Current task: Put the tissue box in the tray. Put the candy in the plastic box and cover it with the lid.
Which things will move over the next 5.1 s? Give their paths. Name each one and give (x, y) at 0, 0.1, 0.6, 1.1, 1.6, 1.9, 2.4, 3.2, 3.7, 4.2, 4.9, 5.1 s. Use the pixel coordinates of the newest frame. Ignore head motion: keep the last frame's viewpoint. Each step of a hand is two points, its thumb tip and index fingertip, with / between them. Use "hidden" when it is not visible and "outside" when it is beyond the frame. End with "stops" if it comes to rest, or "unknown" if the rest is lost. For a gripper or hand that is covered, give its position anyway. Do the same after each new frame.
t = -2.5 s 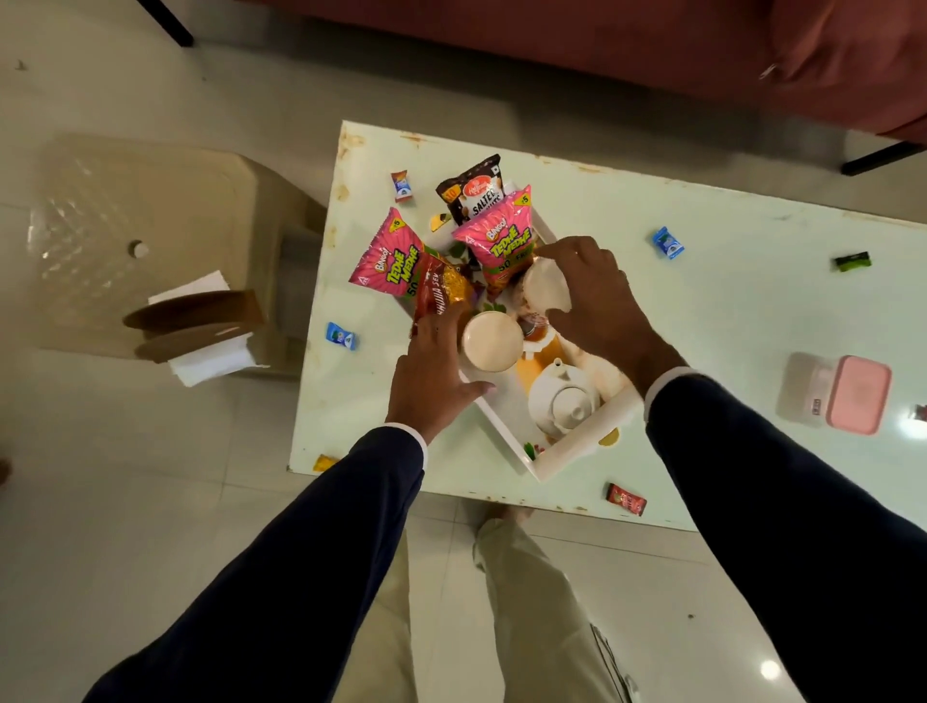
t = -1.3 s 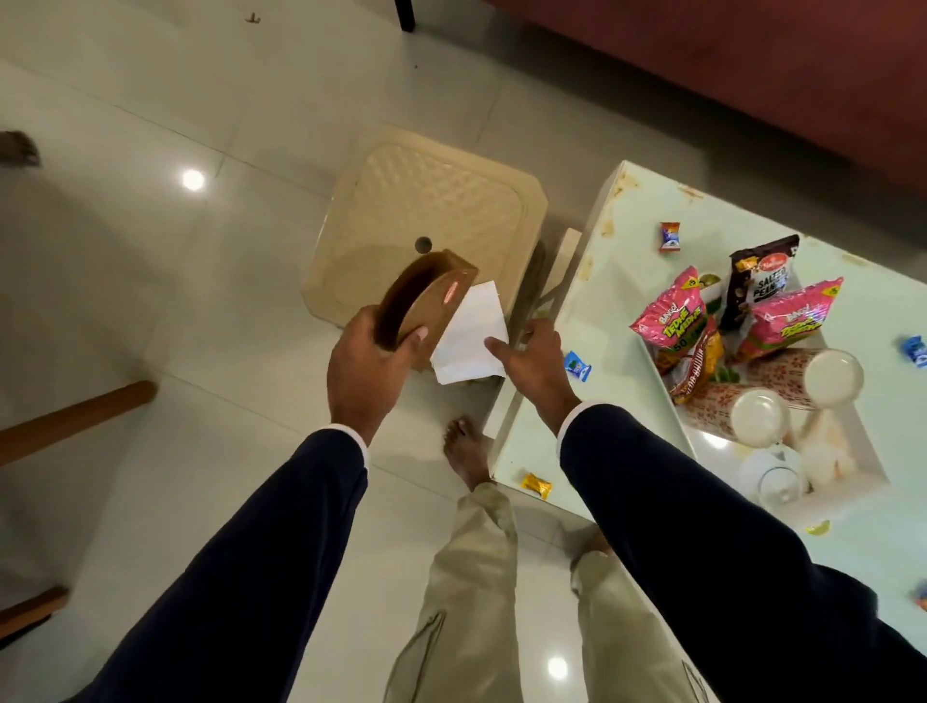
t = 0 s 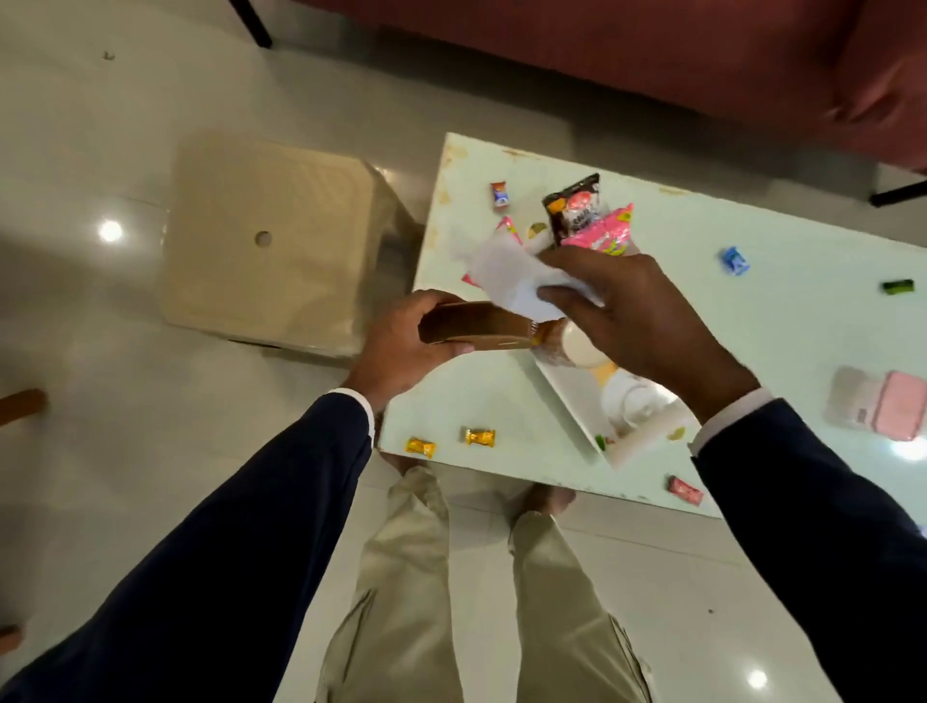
brown wooden tissue holder: (479, 326) (528, 343) (617, 374) (664, 402) (656, 411) (633, 403) (622, 387) (696, 359) stops
white tissues: (519, 278) (540, 331) (689, 401) (720, 396) (683, 394) (665, 393) (652, 378) (720, 346) stops
white serving tray with snacks: (601, 370) (601, 370) (601, 370) (601, 370) (601, 370) (601, 370) (601, 370) (601, 370) (601, 332) (635, 342) (656, 333) (655, 330)
left hand: (471, 348)/(458, 302) (513, 356)/(504, 313) (629, 405)/(635, 361) (673, 418)/(676, 373) (664, 424)/(642, 379) (627, 425)/(642, 387) (631, 412)/(627, 374) (543, 269)/(547, 238) (536, 241)/(533, 224) (550, 303)/(538, 284) (549, 313)/(533, 291) (558, 325)/(552, 299)
right hand: (545, 290)/(535, 264) (580, 324)/(558, 305) (727, 389)/(708, 388) (745, 397)/(728, 387) (697, 436)/(715, 366) (683, 418)/(676, 363) (677, 387)/(653, 344) (674, 434)/(716, 429) (659, 423)/(668, 424) (741, 400)/(743, 390) (765, 393)/(777, 375) (760, 431)/(773, 408)

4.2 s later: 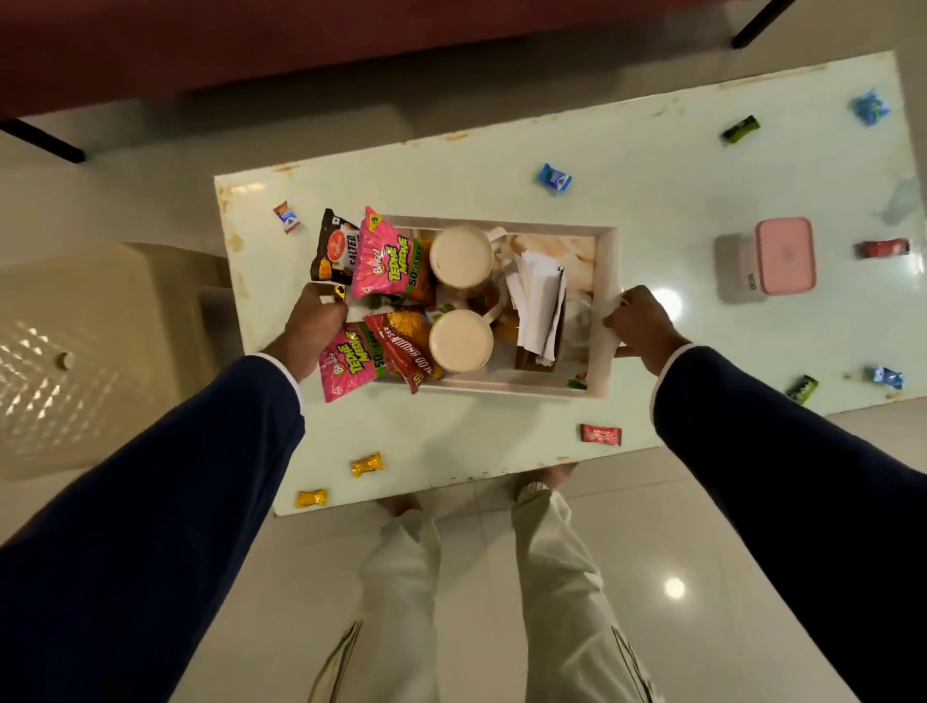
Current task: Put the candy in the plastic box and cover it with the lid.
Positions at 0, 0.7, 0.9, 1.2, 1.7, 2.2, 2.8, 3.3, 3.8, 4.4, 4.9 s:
white serving tray with snacks: (475, 306) (496, 287) stops
clear plastic box: (752, 261) (752, 261) (752, 261) (752, 261) (752, 261) (759, 265) (735, 281) (718, 298) (694, 282) (696, 274) (696, 274)
pink plastic lid: (785, 255) (785, 255) (785, 255) (785, 255) (785, 255) (792, 260) (816, 261) (809, 273) stops
left hand: (357, 307)/(346, 291) (372, 316)/(354, 299) (368, 328)/(352, 303) (460, 369)/(478, 354) (656, 350)/(660, 347) (782, 258)/(741, 269) (766, 240)/(753, 255) (741, 263)/(738, 275) (700, 297)/(684, 278) (706, 324)/(701, 298) (515, 446)/(528, 426)
right hand: (610, 319)/(615, 306) (634, 301)/(643, 276) (635, 345)/(642, 314) (659, 397)/(654, 361) (758, 294)/(817, 257) (798, 288)/(808, 252) (869, 281)/(845, 281) (830, 301)/(833, 303) (755, 290)/(750, 274) (761, 286)/(779, 266) (558, 400)/(551, 403)

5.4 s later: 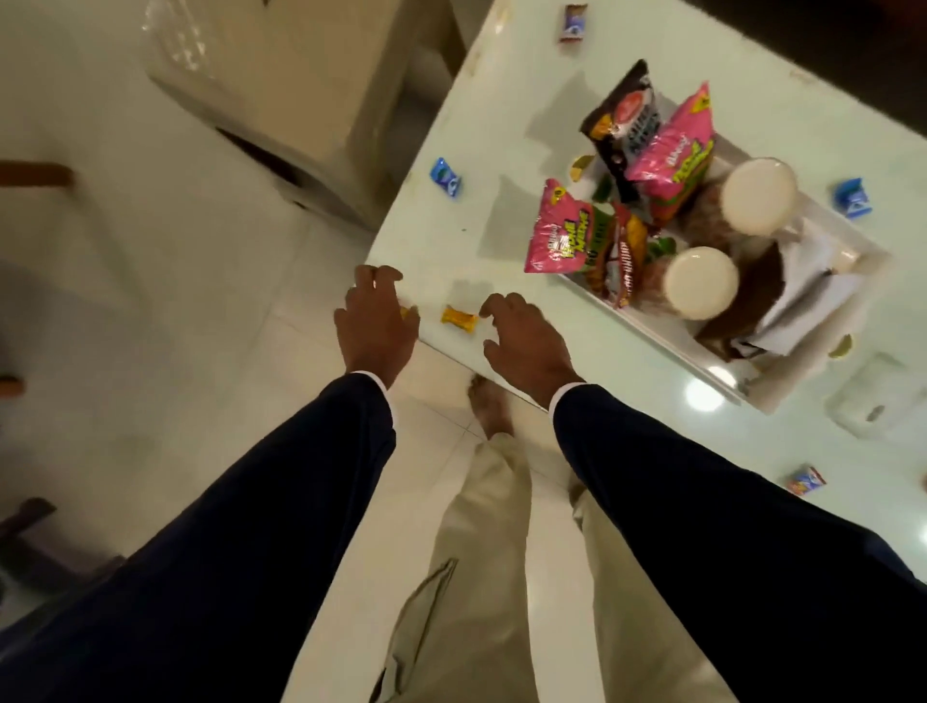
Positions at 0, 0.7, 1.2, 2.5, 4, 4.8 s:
yellow wrapped candy: (404, 312) (427, 310) (699, 353) (922, 398) stops
yellow wrapped candy: (459, 317) (502, 343) (735, 405) (900, 413) stops
blue wrapped candy: (446, 177) (446, 177) (446, 177) (446, 177) (579, 194) (926, 411)
orange and blue wrapped candy: (574, 22) (574, 22) (574, 22) (574, 22) (654, 171) outside
left hand: (410, 313)/(396, 283) (446, 317)/(432, 315) (712, 359)/(714, 354) (705, 299)/(727, 266) (580, 198)/(582, 178) outside
right hand: (490, 344)/(486, 318) (492, 321)/(485, 324) (753, 420)/(751, 395) (793, 306)/(793, 290) (643, 183)/(664, 153) outside

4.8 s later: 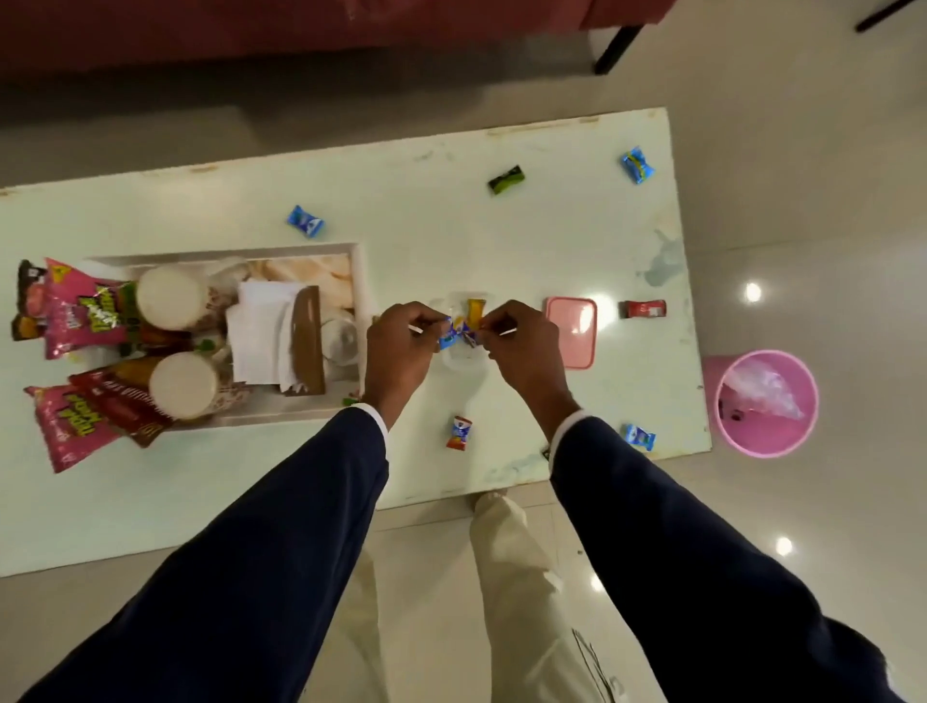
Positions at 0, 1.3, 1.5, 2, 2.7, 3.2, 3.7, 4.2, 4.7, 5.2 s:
red wrapped candy: hidden (381, 464) (425, 390) (456, 313) stops
orange and blue wrapped candy: (459, 432) (458, 434) (484, 379) (478, 321) stops
blue wrapped candy: (304, 220) (304, 220) (304, 220) (304, 220) (315, 229) (309, 220) (468, 320) (483, 354) (483, 354) hidden
green and black wrapped candy: (505, 180) (505, 180) (505, 180) (505, 180) (501, 183) (493, 227) (475, 349) (469, 350) (469, 350) hidden
green and black wrapped candy: (555, 449) (555, 449) (555, 449) (555, 449) (555, 449) (555, 449) (555, 449) (555, 449) (564, 449) (491, 352)
blue wrapped candy: (639, 436) (639, 436) (639, 436) (639, 436) (639, 436) (639, 436) (639, 436) (639, 436) (635, 437) (538, 381)
left hand: (444, 323)/(447, 324) (371, 477)/(367, 470) (423, 404)/(413, 402) (435, 315)/(437, 330) (301, 258)/(323, 222) (336, 236)/(317, 216) (463, 330)/(468, 316) (493, 403)/(503, 401) (573, 459)/(562, 434) (497, 367)/(496, 359)
right hand: (480, 332)/(487, 329) (462, 446)/(454, 436) (483, 391)/(488, 380) (496, 316)/(501, 316) (515, 197)/(503, 170) (495, 230)/(498, 231) (489, 342)/(491, 335) (597, 450)/(593, 437) (630, 437)/(632, 425) (545, 393)/(545, 380)

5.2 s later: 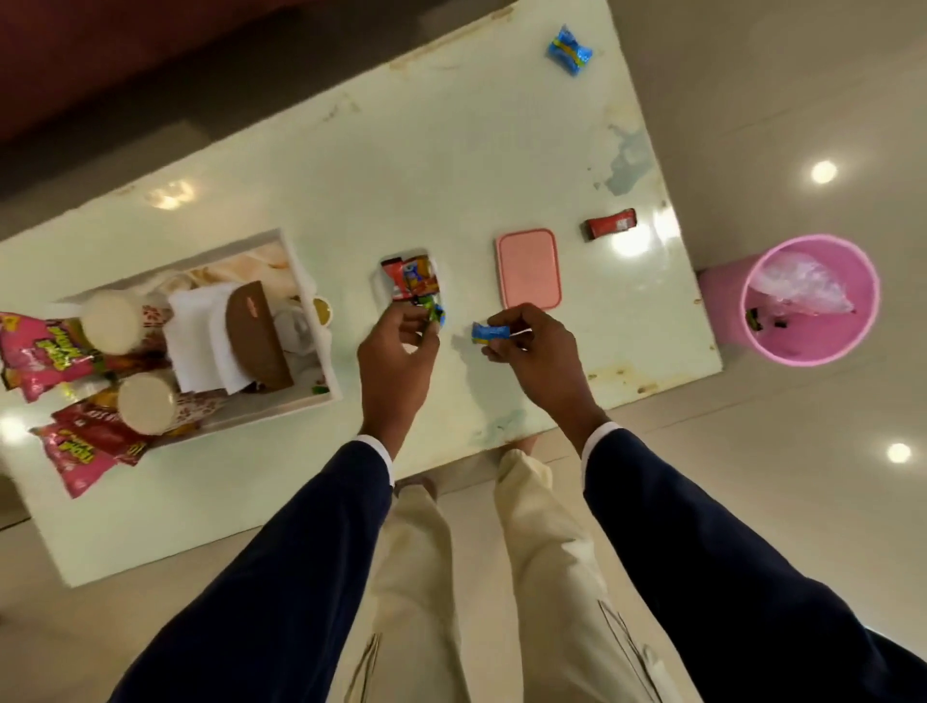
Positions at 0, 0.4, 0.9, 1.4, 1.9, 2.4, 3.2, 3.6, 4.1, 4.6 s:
pink plastic lid: (529, 270) (529, 270) (529, 270) (529, 270) (529, 270) (529, 270) (529, 245) (431, 290) (417, 292) (409, 292)
blue wrapped candy: (491, 332) (412, 301) hidden hidden hidden hidden hidden hidden hidden hidden
red wrapped candy: (610, 223) (610, 223) (606, 224) (618, 196) (586, 200) (430, 276) (428, 299) hidden hidden hidden
blue wrapped candy: (569, 51) (569, 51) (569, 51) (579, 61) (502, 186) (401, 280) (411, 280) hidden hidden hidden
left hand: (434, 327)/(429, 318) (392, 289)/(383, 281) (502, 209)/(514, 205) (570, 79)/(587, 30) (515, 159)/(494, 164) (395, 289)/(392, 277) (373, 318)/(368, 291) (377, 312)/(369, 286) (397, 308)/(377, 271) (395, 313)/(367, 245)
right hand: (500, 344)/(497, 329) (453, 279)/(448, 281) (608, 238)/(610, 207) (615, 204)/(632, 196) (579, 198)/(596, 209) (418, 276)/(437, 278) (511, 283)/(541, 257) (423, 296)/(453, 268) (416, 287)/(443, 284) (420, 292)/(425, 227)

